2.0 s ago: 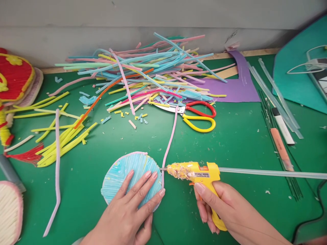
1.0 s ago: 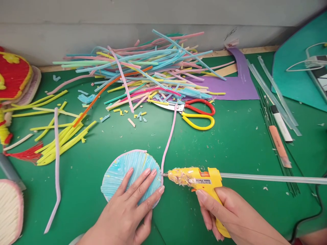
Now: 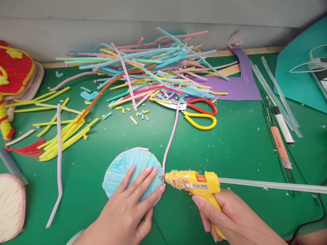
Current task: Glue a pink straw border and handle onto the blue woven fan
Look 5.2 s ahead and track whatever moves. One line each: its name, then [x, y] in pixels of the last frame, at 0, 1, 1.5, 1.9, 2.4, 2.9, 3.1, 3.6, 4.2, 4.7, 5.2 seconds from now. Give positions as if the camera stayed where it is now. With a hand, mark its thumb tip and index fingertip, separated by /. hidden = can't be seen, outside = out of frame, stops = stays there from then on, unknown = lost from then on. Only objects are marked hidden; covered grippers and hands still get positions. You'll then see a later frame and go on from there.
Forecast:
yellow hot glue gun: [201, 183] [204, 182] [251, 160] [251, 157] [251, 153] stops
pink pipe cleaner strip: [169, 146] [169, 146] [169, 146] [169, 146] [169, 146] [169, 145] [169, 145] [177, 148] [168, 145] [160, 144] [158, 144]
right hand: [188, 192]/[209, 231] [192, 191]/[209, 225] [243, 163]/[227, 184] unknown

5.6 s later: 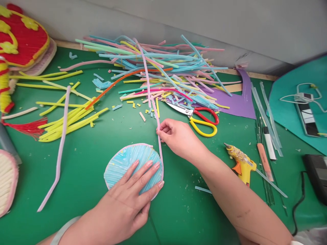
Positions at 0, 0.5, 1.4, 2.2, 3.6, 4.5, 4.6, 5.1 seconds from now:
pink pipe cleaner strip: [160, 143] [159, 143] [156, 142] [151, 143] [150, 142] [148, 142] [147, 142] [139, 139]
left hand: [143, 196]/[164, 184] [143, 196]/[165, 184] [144, 197]/[165, 184] [144, 197]/[165, 183] [143, 197]/[165, 185] [148, 201]/[164, 186] stops
right hand: [159, 132]/[159, 135] [157, 132]/[157, 135] [154, 133]/[153, 135] [148, 135]/[146, 137] [145, 136]/[145, 138] [143, 137]/[143, 140] [143, 138]/[142, 140] [141, 140]/[139, 141]

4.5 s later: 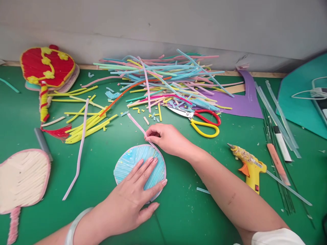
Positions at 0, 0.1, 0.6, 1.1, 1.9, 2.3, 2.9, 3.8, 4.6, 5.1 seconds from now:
pink pipe cleaner strip: [152, 144] [151, 144] [144, 141] stops
left hand: [152, 198]/[166, 183] [152, 198]/[166, 182] [152, 198]/[167, 183] [153, 197]/[166, 183] [154, 201]/[168, 182] [155, 203]/[167, 182] [159, 207]/[167, 175] [160, 209]/[166, 174] [157, 206]/[164, 180] [158, 207]/[164, 180]

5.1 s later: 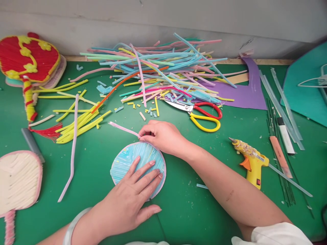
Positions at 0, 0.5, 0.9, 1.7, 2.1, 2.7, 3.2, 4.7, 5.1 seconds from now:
left hand: [157, 206]/[162, 178] [157, 206]/[162, 179] [155, 205]/[165, 181] [151, 188]/[157, 163] unknown

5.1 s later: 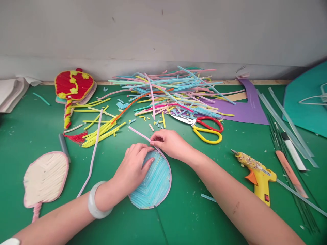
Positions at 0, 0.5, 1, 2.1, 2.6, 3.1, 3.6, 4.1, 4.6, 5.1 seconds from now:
yellow hot glue gun: [260, 173] [260, 173] [260, 173] [260, 173] [260, 173] [260, 173] [260, 172] [259, 174] [224, 167] [196, 162]
pink pipe cleaner strip: [152, 143] [156, 145] [157, 144] [163, 146] [159, 143] [160, 142] [164, 142] [163, 143] [161, 148] [159, 149]
left hand: [152, 158]/[154, 151] [155, 161]/[159, 154] [155, 159]/[161, 150] [155, 158]/[171, 151] [157, 159]/[165, 152] [156, 159]/[164, 152] [157, 159]/[168, 147] [158, 159]/[169, 149] [157, 161]/[161, 149] [155, 146]/[157, 149]
right hand: [152, 143]/[151, 144] [157, 145]/[156, 147] [157, 143]/[155, 146] [252, 194]/[250, 192] [257, 191]/[268, 197] [269, 185]/[281, 192] [250, 182]/[261, 190] [253, 187]/[267, 180] [210, 174]/[208, 178] [185, 166]/[185, 170]

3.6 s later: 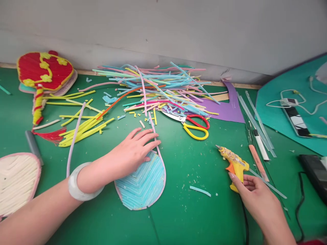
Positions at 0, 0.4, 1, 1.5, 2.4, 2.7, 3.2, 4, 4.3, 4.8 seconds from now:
yellow hot glue gun: [237, 163] [237, 165] [210, 161] [186, 157] [185, 161] [185, 161] [185, 162] [182, 168] [182, 167] [185, 164]
pink pipe cleaner strip: [155, 139] [154, 140] [152, 145] [150, 146] [154, 146] [155, 147] stops
left hand: [148, 156]/[159, 145] [148, 156]/[160, 146] [148, 159]/[152, 146] [146, 143]/[148, 146] stops
right hand: [229, 173]/[237, 179] [233, 177]/[243, 170] [198, 168]/[196, 172] [177, 162]/[175, 166] [177, 166]/[176, 169] [177, 166]/[177, 170] [178, 167]/[178, 169] [176, 174]/[172, 172] [176, 173]/[172, 171] [177, 169]/[175, 168]

